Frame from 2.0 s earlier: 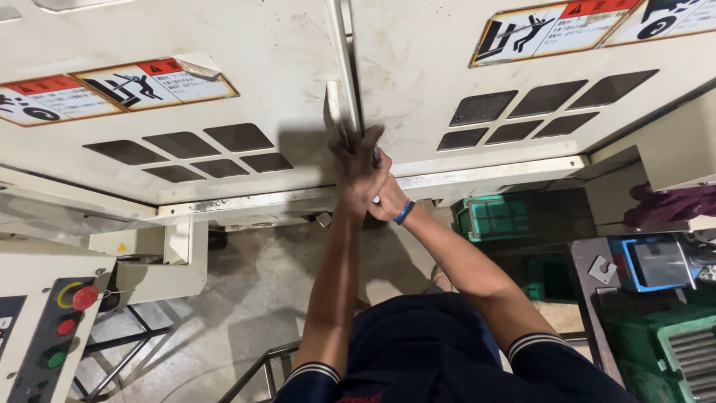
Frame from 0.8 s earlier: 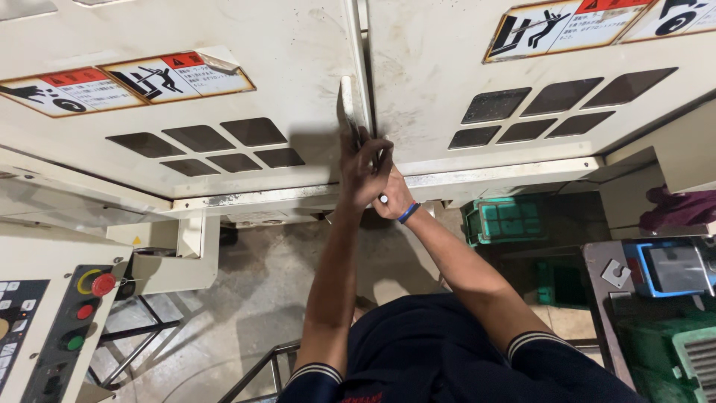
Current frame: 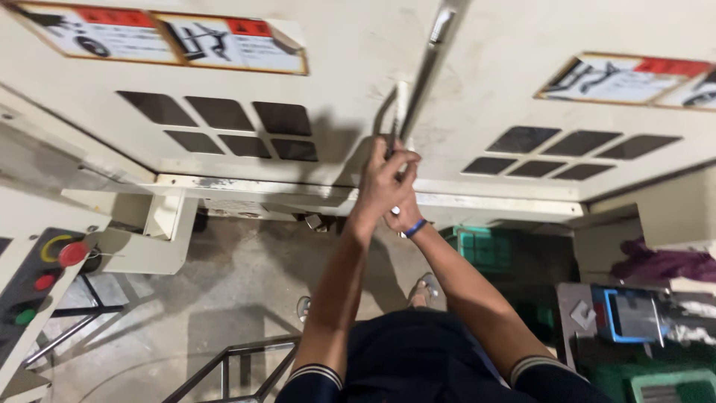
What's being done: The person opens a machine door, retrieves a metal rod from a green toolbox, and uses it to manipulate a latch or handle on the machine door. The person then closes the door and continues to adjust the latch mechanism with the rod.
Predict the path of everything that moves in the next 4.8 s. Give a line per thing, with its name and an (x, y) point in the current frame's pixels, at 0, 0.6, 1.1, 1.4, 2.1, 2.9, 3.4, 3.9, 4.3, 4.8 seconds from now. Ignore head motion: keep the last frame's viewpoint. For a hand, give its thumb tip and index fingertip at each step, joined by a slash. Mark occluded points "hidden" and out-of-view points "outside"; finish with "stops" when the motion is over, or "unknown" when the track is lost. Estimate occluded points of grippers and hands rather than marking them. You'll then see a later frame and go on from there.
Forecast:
left hand: (413, 163)/(415, 156) (412, 170)/(415, 163) stops
right hand: (381, 204)/(376, 179) (380, 204)/(385, 172) (379, 202)/(391, 169) (381, 207)/(389, 173) (383, 207)/(390, 174) (382, 200)/(392, 168) stops

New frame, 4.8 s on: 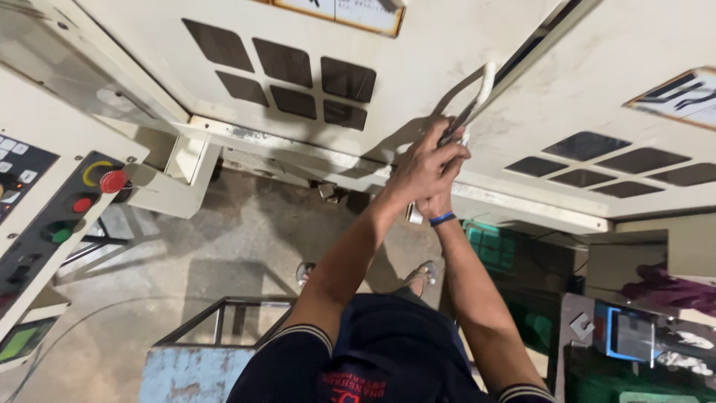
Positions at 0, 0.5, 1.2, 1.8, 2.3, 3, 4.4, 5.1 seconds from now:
short metal rod: (436, 160) (435, 163) (434, 167) (432, 171) (432, 168) (426, 172) (422, 181) (419, 180)
left hand: (458, 160)/(464, 153) (459, 157)/(462, 152) (454, 156)/(459, 150) (453, 157)/(457, 153) (453, 160)/(458, 158) (446, 166)/(453, 161) (432, 161)/(435, 155) (433, 161)/(437, 153)
right hand: (416, 180)/(428, 149) (414, 184)/(423, 152) (414, 182)/(419, 153) (413, 184)/(419, 153) (414, 178)/(429, 148) (405, 167)/(419, 142) (392, 181)/(396, 174) (394, 187)/(394, 177)

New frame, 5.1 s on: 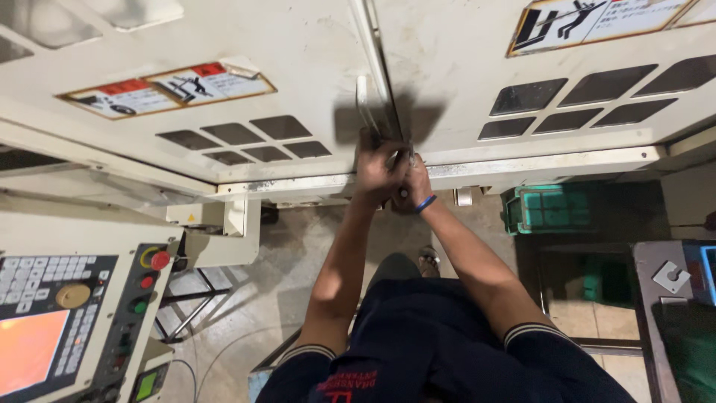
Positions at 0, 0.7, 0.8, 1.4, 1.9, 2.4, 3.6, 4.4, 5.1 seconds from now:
short metal rod: (397, 177) (394, 174) (395, 172) (394, 173) (394, 172) (393, 170) (407, 167) stops
left hand: (405, 154)/(403, 146) (406, 152)/(404, 143) (406, 152)/(404, 143) (407, 151)/(404, 143) (407, 149)/(404, 141) (405, 153)/(402, 142) (420, 158)/(422, 154) stops
right hand: (395, 186)/(390, 177) (393, 179)/(389, 169) (392, 179)/(389, 170) (393, 181)/(384, 165) (391, 178)/(382, 162) (391, 179)/(382, 163) (405, 170)/(415, 140) (406, 181)/(406, 148) (405, 180)/(407, 147)

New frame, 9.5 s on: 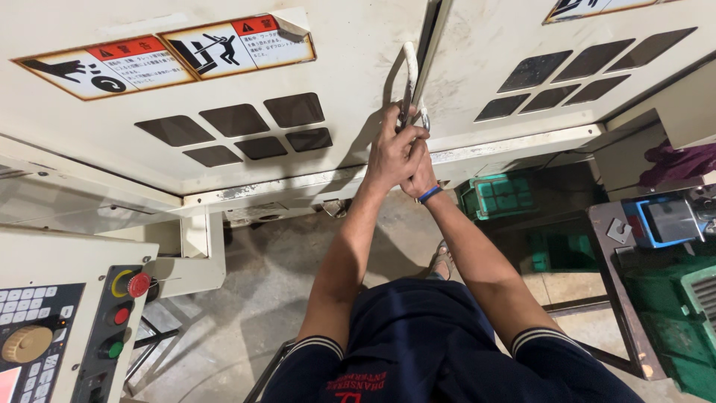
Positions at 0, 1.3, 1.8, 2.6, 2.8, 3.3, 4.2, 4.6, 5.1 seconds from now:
right hand: (394, 167)/(392, 144) (393, 167)/(392, 140) (393, 167)/(391, 143) (394, 167)/(391, 144) (394, 169)/(390, 142) (394, 176)/(388, 154) (395, 182)/(388, 162) (395, 179)/(388, 157) (396, 176)/(391, 153)

